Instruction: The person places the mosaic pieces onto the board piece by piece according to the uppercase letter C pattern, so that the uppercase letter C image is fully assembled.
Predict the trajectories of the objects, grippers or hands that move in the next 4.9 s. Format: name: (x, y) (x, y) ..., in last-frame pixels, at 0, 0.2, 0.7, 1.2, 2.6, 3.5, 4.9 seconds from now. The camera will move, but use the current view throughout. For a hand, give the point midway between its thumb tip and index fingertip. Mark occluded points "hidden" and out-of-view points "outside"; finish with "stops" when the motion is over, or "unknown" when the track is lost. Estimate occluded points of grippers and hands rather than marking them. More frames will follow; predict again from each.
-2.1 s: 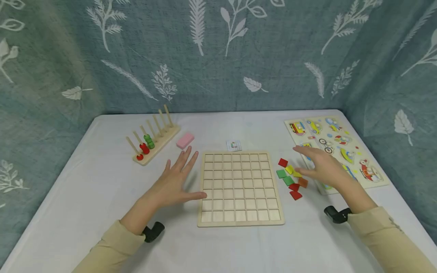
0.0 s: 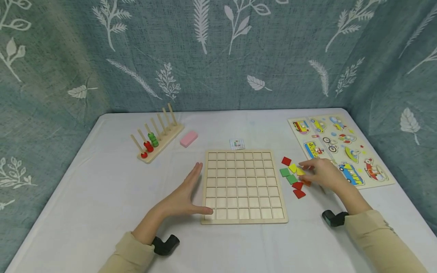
yellow mosaic tile: (300, 172) (300, 172) (300, 172) (300, 171) (289, 164) (276, 160) (252, 159)
left hand: (199, 185) (200, 185) (203, 188) (205, 191) (205, 194) (206, 196) unknown
right hand: (288, 171) (287, 172) (287, 172) (287, 171) (276, 164) (264, 160) (242, 159)

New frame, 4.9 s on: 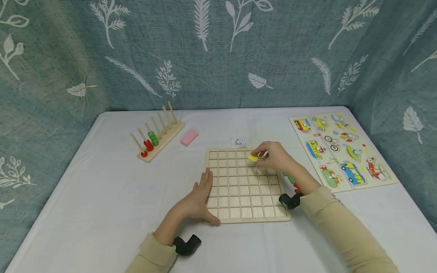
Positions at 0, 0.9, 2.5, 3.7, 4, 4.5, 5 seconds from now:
yellow mosaic tile: (253, 159) (242, 157) (232, 162) stops
right hand: (243, 159) (234, 157) (223, 162) (224, 161) (226, 160) (231, 158) (238, 156)

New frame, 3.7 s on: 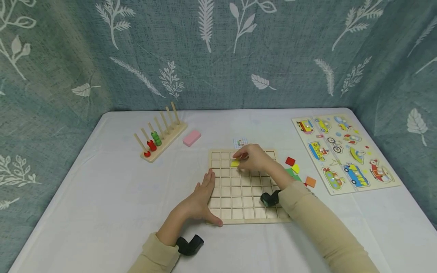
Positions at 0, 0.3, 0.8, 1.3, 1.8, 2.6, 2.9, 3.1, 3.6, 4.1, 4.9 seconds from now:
right hand: (226, 162) (229, 160) (233, 159) (241, 157) (250, 156) (264, 157) (269, 158) (272, 158) (275, 159) (279, 160) (281, 162)

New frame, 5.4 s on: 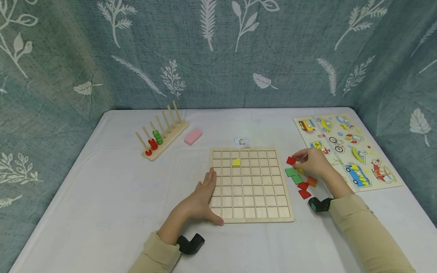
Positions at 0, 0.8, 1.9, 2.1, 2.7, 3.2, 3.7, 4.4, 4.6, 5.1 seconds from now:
red square mosaic tile: (291, 161) (289, 159) (277, 158) (275, 158) (265, 157) (257, 158) (252, 159) (246, 161) stops
right hand: (282, 161) (280, 159) (270, 158) (268, 158) (258, 156) (250, 157) (244, 158) (239, 159) stops

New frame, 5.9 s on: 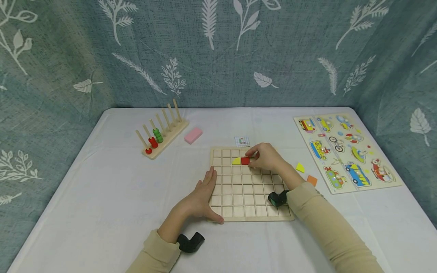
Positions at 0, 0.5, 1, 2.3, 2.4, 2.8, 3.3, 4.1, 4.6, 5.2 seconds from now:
right hand: (238, 160) (239, 159) (244, 159) (268, 159) (271, 159) (278, 161) (285, 163) (288, 166) stops

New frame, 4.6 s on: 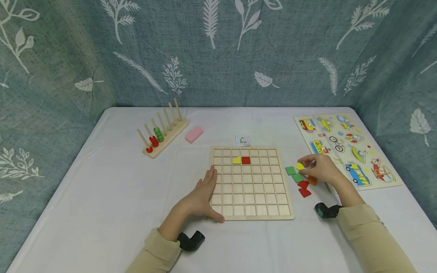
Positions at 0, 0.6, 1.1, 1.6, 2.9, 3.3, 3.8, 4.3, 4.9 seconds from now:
yellow mosaic tile: (300, 166) (300, 166) (300, 166) (295, 164) (281, 162) (276, 161) (270, 161) (264, 160) (257, 159)
right hand: (288, 166) (288, 166) (287, 166) (283, 165) (268, 162) (263, 161) (257, 160) (252, 160) (246, 160)

